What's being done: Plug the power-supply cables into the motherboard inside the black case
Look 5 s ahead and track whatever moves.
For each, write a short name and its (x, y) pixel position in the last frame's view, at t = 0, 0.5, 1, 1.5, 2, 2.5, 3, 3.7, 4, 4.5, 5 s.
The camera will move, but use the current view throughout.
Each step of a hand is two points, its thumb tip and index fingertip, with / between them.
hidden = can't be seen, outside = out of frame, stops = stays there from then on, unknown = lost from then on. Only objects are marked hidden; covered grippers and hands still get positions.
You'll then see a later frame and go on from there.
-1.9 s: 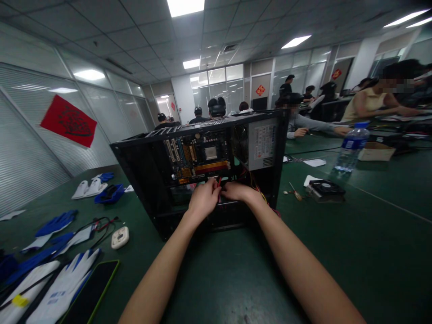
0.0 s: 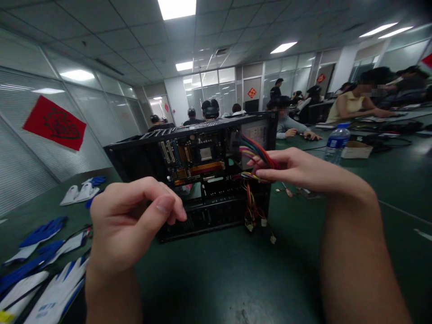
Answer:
multicolored power cable with wide black connector: (248, 149) (269, 180) (241, 168) (232, 168) (232, 171) (237, 173) (231, 178) (230, 196) (228, 193) (222, 191) (219, 193)
left hand: (174, 198)/(178, 218) (211, 197)/(214, 188) (234, 192)/(231, 184) (221, 178)/(219, 175) (225, 179)/(222, 176) (232, 187)/(228, 182) (235, 197)/(226, 186) (243, 223)/(239, 180) (240, 218)/(233, 178) (237, 216)/(228, 176) (232, 217)/(224, 177)
right hand: (257, 177)/(255, 180) (267, 197)/(267, 206) (240, 183)/(242, 196) (235, 175)/(244, 192) (236, 181)/(250, 194) (240, 180)/(249, 195) (234, 181)/(236, 203) (230, 197)/(235, 222) (236, 208)/(222, 205) (228, 207)/(220, 205) (222, 209)/(213, 203)

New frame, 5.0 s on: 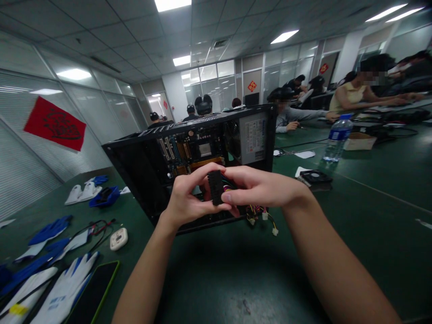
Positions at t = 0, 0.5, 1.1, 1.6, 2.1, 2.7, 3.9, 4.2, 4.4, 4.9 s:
multicolored power cable with wide black connector: (217, 187) (214, 184) (217, 186) (214, 197) (214, 199) (205, 202) (208, 189) stops
left hand: (231, 210)/(222, 171) (228, 210)/(220, 163) (228, 215)/(226, 170) (234, 225)/(230, 177) (233, 222)/(231, 177) (226, 230)/(226, 180) (223, 214)/(214, 174) stops
right hand: (220, 203)/(211, 198) (215, 197)/(212, 198) (223, 184)/(219, 204) (216, 201)/(215, 214) (216, 202)/(217, 215) (210, 218)/(212, 217) (207, 185)/(215, 200) (207, 185)/(215, 199) (207, 184)/(217, 198) (209, 186)/(218, 202)

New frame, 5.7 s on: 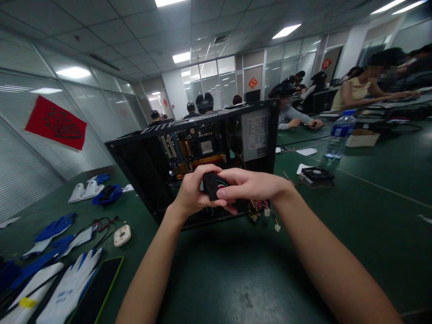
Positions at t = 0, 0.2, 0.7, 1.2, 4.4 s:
multicolored power cable with wide black connector: (211, 185) (212, 177) (209, 167) (208, 159) (193, 154)
left hand: (228, 209)/(220, 171) (227, 203)/(217, 164) (208, 181)/(214, 153) (201, 163)/(206, 180) (189, 151)/(194, 158)
right hand: (215, 198)/(219, 199) (215, 191)/(216, 189) (209, 183)/(207, 180) (200, 184)/(197, 168) (274, 114)/(256, 134)

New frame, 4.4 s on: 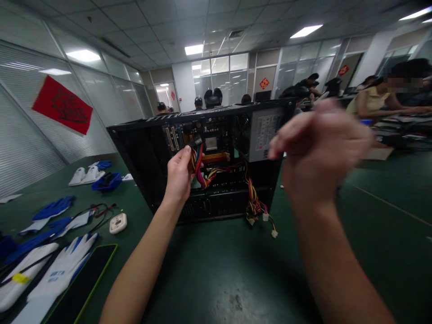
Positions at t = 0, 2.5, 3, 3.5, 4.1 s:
multicolored power cable with wide black connector: (196, 148) (210, 159) (215, 161) (216, 161) (213, 164)
left hand: (192, 145)/(197, 153) (215, 162)/(216, 166) (220, 164)/(219, 169) (220, 165)/(221, 169) (212, 164)/(215, 179)

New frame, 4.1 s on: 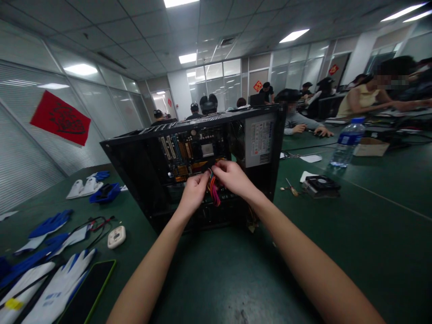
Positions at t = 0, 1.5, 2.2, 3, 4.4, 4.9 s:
multicolored power cable with wide black connector: (210, 172) (212, 181) stops
left hand: (210, 172)/(213, 187) (209, 178)/(207, 185) (208, 182)/(207, 188) (207, 181)/(207, 187) (211, 184)/(209, 188) (209, 185)/(209, 187)
right hand: (213, 167)/(216, 176) (218, 175)/(219, 182) (215, 180)/(214, 181) (213, 176)/(212, 180) (214, 186)/(215, 192) (212, 187)/(213, 194)

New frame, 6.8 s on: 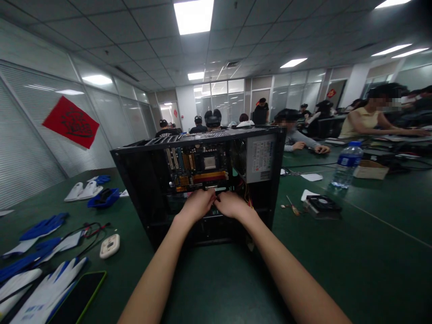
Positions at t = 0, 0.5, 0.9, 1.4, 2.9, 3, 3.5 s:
thin yellow and black power cable: hidden hidden hidden hidden (222, 194) (221, 196) (225, 203)
left hand: (213, 198)/(212, 201) (213, 200)/(209, 204) (214, 200)/(209, 204) (216, 201)/(210, 205) (216, 199)/(219, 202) (215, 199)/(219, 202) (229, 213)/(229, 209)
right hand: (215, 200)/(219, 204) (214, 208)/(218, 211) (231, 201)/(235, 202) (231, 212)/(232, 214) (224, 166)/(226, 177) (221, 167)/(222, 180) (226, 161)/(224, 171)

